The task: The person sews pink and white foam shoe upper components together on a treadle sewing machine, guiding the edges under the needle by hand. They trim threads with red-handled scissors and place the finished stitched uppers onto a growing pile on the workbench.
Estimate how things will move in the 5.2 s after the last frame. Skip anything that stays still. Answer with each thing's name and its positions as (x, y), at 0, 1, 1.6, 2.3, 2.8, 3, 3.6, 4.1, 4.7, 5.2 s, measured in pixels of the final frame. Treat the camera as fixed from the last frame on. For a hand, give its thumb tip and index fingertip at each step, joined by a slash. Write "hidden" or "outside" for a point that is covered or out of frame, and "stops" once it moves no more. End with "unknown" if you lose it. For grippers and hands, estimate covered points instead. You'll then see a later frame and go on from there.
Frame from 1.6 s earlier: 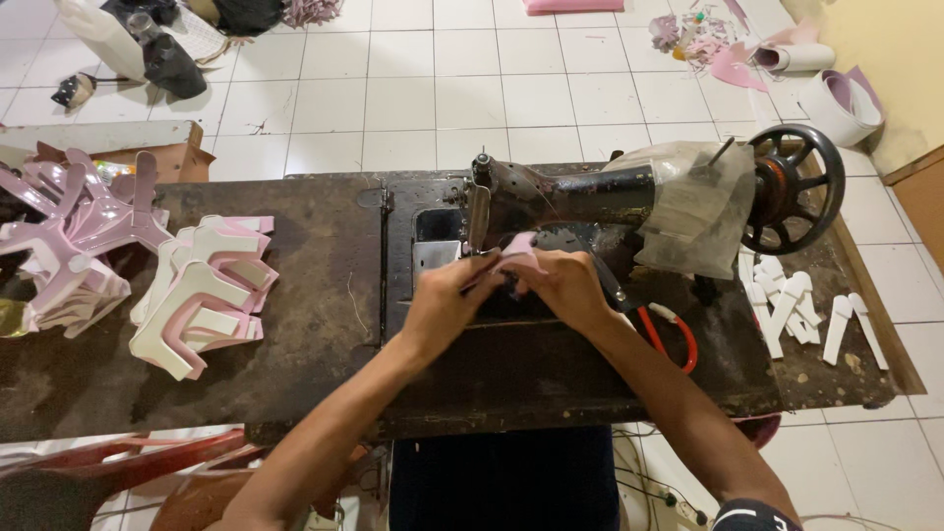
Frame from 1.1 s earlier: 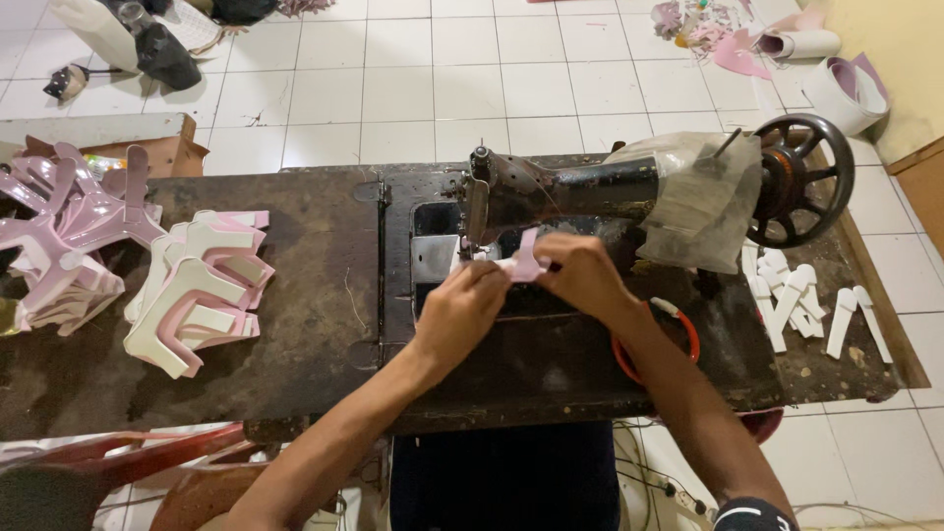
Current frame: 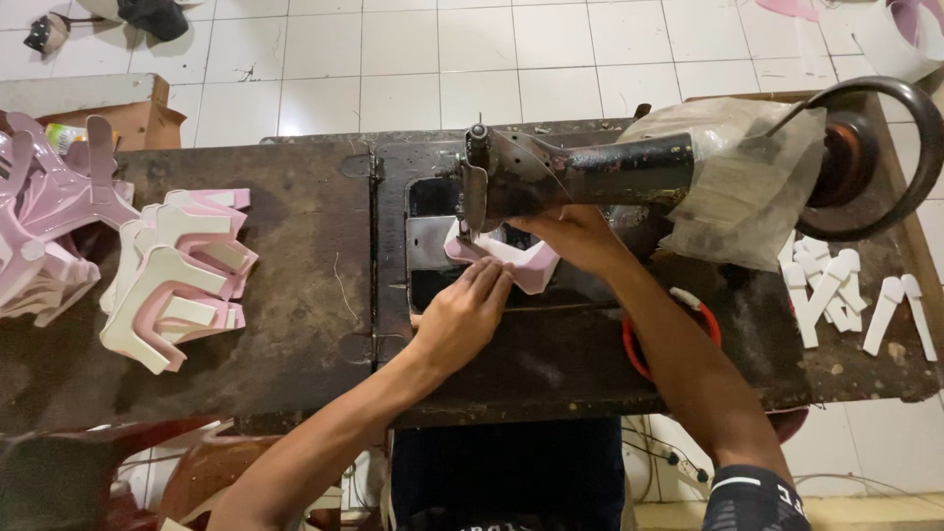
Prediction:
pink and white shoe upper: (509, 261) (486, 270) (484, 263) (488, 254) (485, 249) (492, 240) (478, 246) (479, 236) (411, 228) (405, 251)
left hand: (499, 295)/(504, 266) (459, 298)/(471, 273) (480, 310)/(486, 284) (465, 293)/(485, 263) (453, 297)/(471, 258) (451, 274)/(465, 250) (461, 261)/(451, 224) (458, 249)/(461, 221) (457, 279)/(449, 266) (476, 273)/(456, 246)
right hand: (523, 223)/(518, 229) (518, 303)/(505, 286) (519, 311)/(516, 295) (518, 292)/(511, 277) (512, 297)/(500, 279) (507, 305)/(490, 283) (498, 253)/(497, 248) (515, 219)/(517, 220) (516, 210)/(506, 213) (509, 214)/(505, 217)

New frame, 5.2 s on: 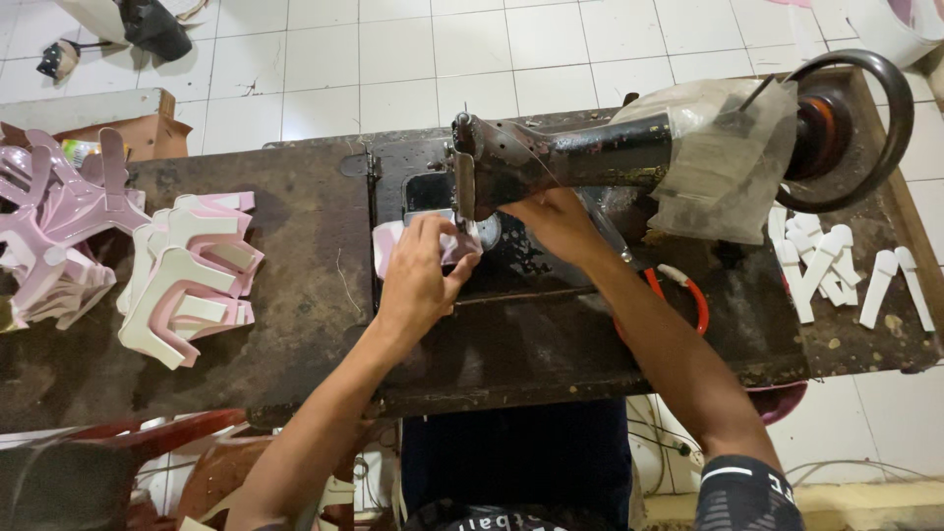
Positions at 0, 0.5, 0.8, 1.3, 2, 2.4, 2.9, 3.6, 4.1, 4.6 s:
pink and white shoe upper: (406, 243) (407, 196) (404, 193) (404, 195) (414, 203) stops
small pink and white strap: (878, 288) (878, 288) (878, 288) (878, 288) (878, 288) (872, 291) (737, 312) (435, 348) (424, 373) (432, 326)
left hand: (473, 259)/(452, 234) (455, 240)/(443, 215) (451, 234)/(441, 220) (446, 236)/(440, 228) (735, 327)/(755, 314) (749, 337)/(774, 311) (756, 338)/(734, 311) (418, 344)/(420, 336) (426, 360)/(411, 361) (413, 315)/(391, 295)
right hand: (504, 203)/(501, 206) (657, 206)/(661, 181) (846, 68)/(878, 42) (868, 103)/(896, 81) (937, 324)/outside (874, 324)/(894, 318) (749, 382)/(774, 367) (438, 351)/(428, 328) (429, 360)/(433, 344) (559, 442)/(581, 442)

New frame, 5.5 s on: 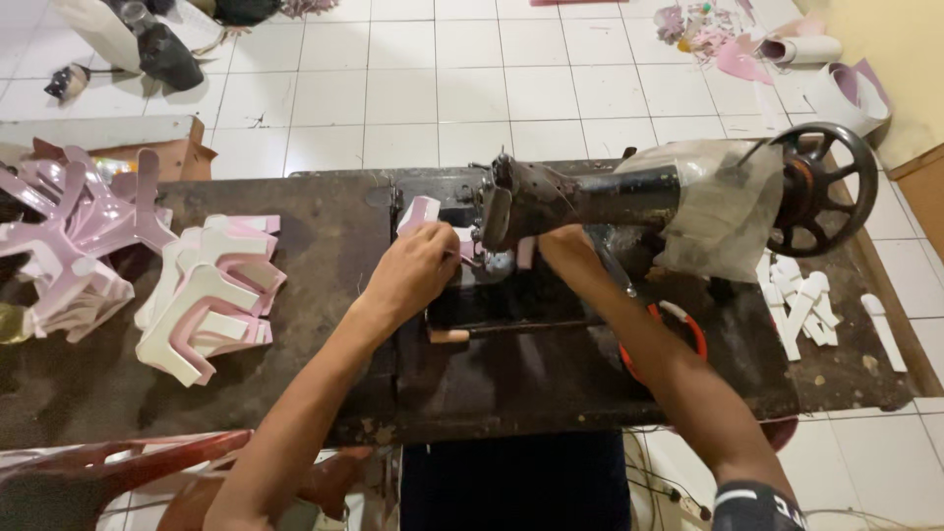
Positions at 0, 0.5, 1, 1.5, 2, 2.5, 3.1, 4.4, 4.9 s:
pink and white shoe upper: (428, 224) (454, 254) (458, 256) (456, 253) (456, 253) (457, 249) (457, 245) (456, 237) (521, 302)
left hand: (461, 257)/(453, 247) (482, 301)/(478, 285) (479, 300)/(470, 288) (472, 305)/(483, 267) (479, 295)/(485, 266) (471, 291)/(476, 274) (467, 291)/(473, 274) (469, 281)/(470, 272) (475, 313)/(476, 283)
right hand: (526, 216)/(521, 207) (549, 249)/(541, 240) (514, 258)/(514, 258) (518, 260)/(524, 252) (823, 140)/(829, 124) (588, 267)/(596, 264) (516, 273)/(513, 261) (518, 264)/(517, 254) (532, 203)/(530, 147)

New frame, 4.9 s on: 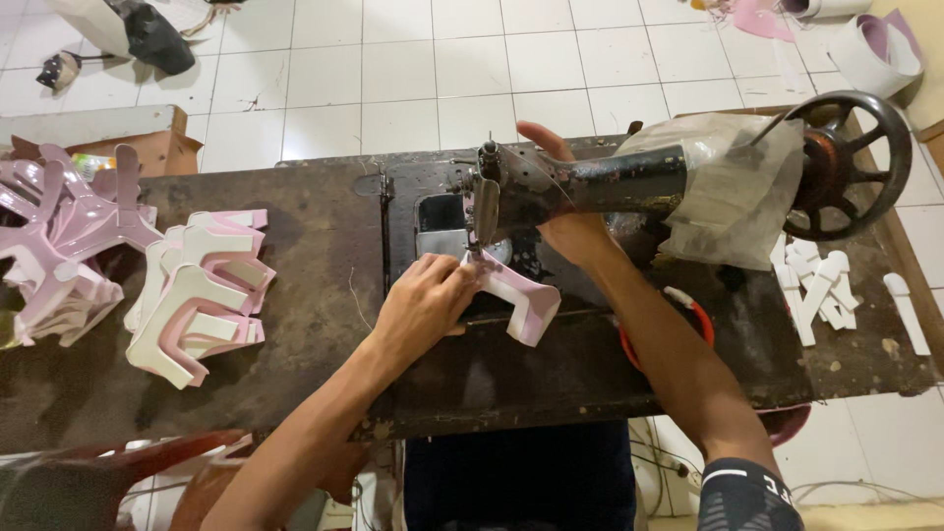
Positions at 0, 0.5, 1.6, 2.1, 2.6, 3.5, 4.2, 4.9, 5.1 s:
pink and white shoe upper: (519, 292) (512, 294) (517, 285) (521, 251) (499, 263) stops
small pink and white strap: hidden hidden hidden (441, 223) (442, 232) (443, 246) (453, 253) hidden hidden
left hand: (469, 307)/(469, 276) (468, 279)/(466, 266) (470, 271)/(469, 261) (489, 291)/(484, 278) (469, 261)/(464, 254) (441, 244)/(429, 230) (465, 256)/(454, 243) stops
right hand: (525, 190)/(523, 129) (517, 219)/(512, 200) (512, 215)/(510, 193) (516, 216)/(514, 197) (519, 224)/(533, 245) (518, 224)/(542, 252) (523, 225)/(529, 239) stops

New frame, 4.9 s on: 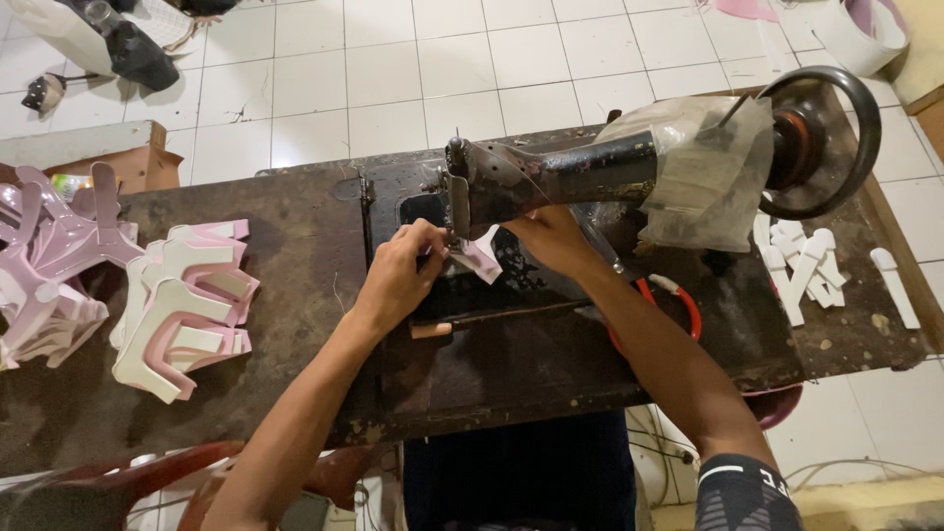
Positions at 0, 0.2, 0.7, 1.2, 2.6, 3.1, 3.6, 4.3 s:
pink and white shoe upper: (476, 255) (478, 254) (476, 252) (475, 252) (422, 181) (421, 165) (400, 174) (350, 253)
small pink and white strap: hidden hidden hidden (438, 244) (459, 262) (454, 252) (451, 240) (430, 241)
left hand: (441, 251)/(435, 242) (441, 253)/(436, 245) (439, 254)/(432, 243) (447, 258)/(434, 251) (457, 280)/(446, 232) (454, 266)/(446, 231) (450, 257)/(448, 232) (450, 273)/(438, 241)
right hand: (505, 223)/(512, 235) (505, 222)/(512, 238) (504, 220)/(506, 234) (503, 216)/(510, 232) (490, 280)/(476, 263) (511, 222)/(510, 215) (500, 204)/(492, 184) (513, 209)/(500, 218)

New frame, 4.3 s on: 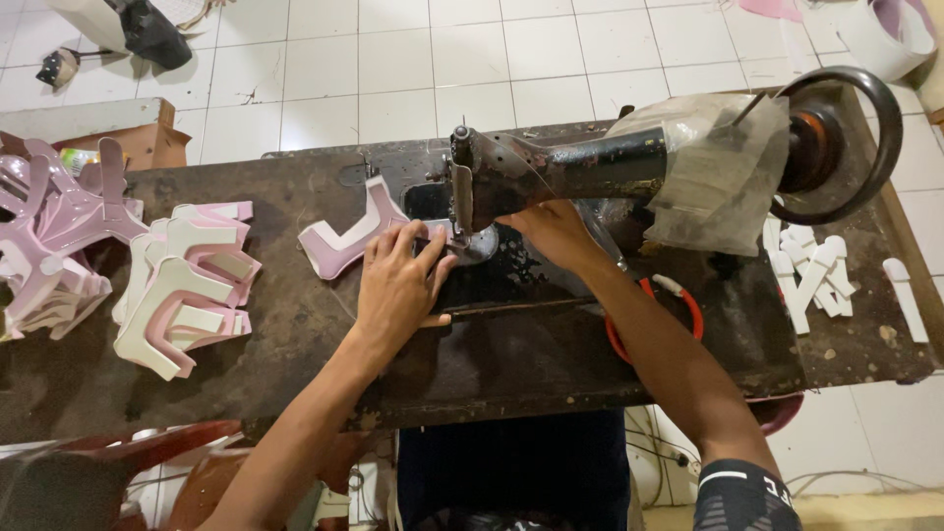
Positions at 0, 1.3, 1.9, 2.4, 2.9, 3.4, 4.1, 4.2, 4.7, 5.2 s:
pink and white shoe upper: (351, 239) (500, 344) (500, 312) (498, 294) (499, 275) (500, 276) (481, 292) (475, 311) (440, 313) (418, 266)
small pink and white strap: (432, 230) (462, 263) (463, 256) hidden hidden hidden (426, 225) (413, 245) (380, 244) (372, 205)
black sewing machine handwheel: (829, 146) (829, 146) (829, 146) (829, 146) (823, 143) (837, 149) (837, 149) (831, 144) (834, 147) (810, 193)
left hand: (451, 263)/(441, 231) (470, 298)/(464, 265) (463, 287)/(452, 241) (458, 260)/(437, 221) (460, 249)/(437, 214) (448, 254)/(430, 260) (437, 285)/(423, 296) (432, 315)/(418, 331) (393, 313)/(381, 312) (463, 284)/(457, 260)
right hand: (519, 202)/(505, 210) (501, 245)/(499, 240) (498, 267)/(479, 255) (569, 254)/(561, 237) (834, 96)/(853, 72) (529, 231)/(527, 225) (703, 213)/(713, 205) (837, 123)/(886, 109) (855, 165)/(866, 181) outside/(580, 530)

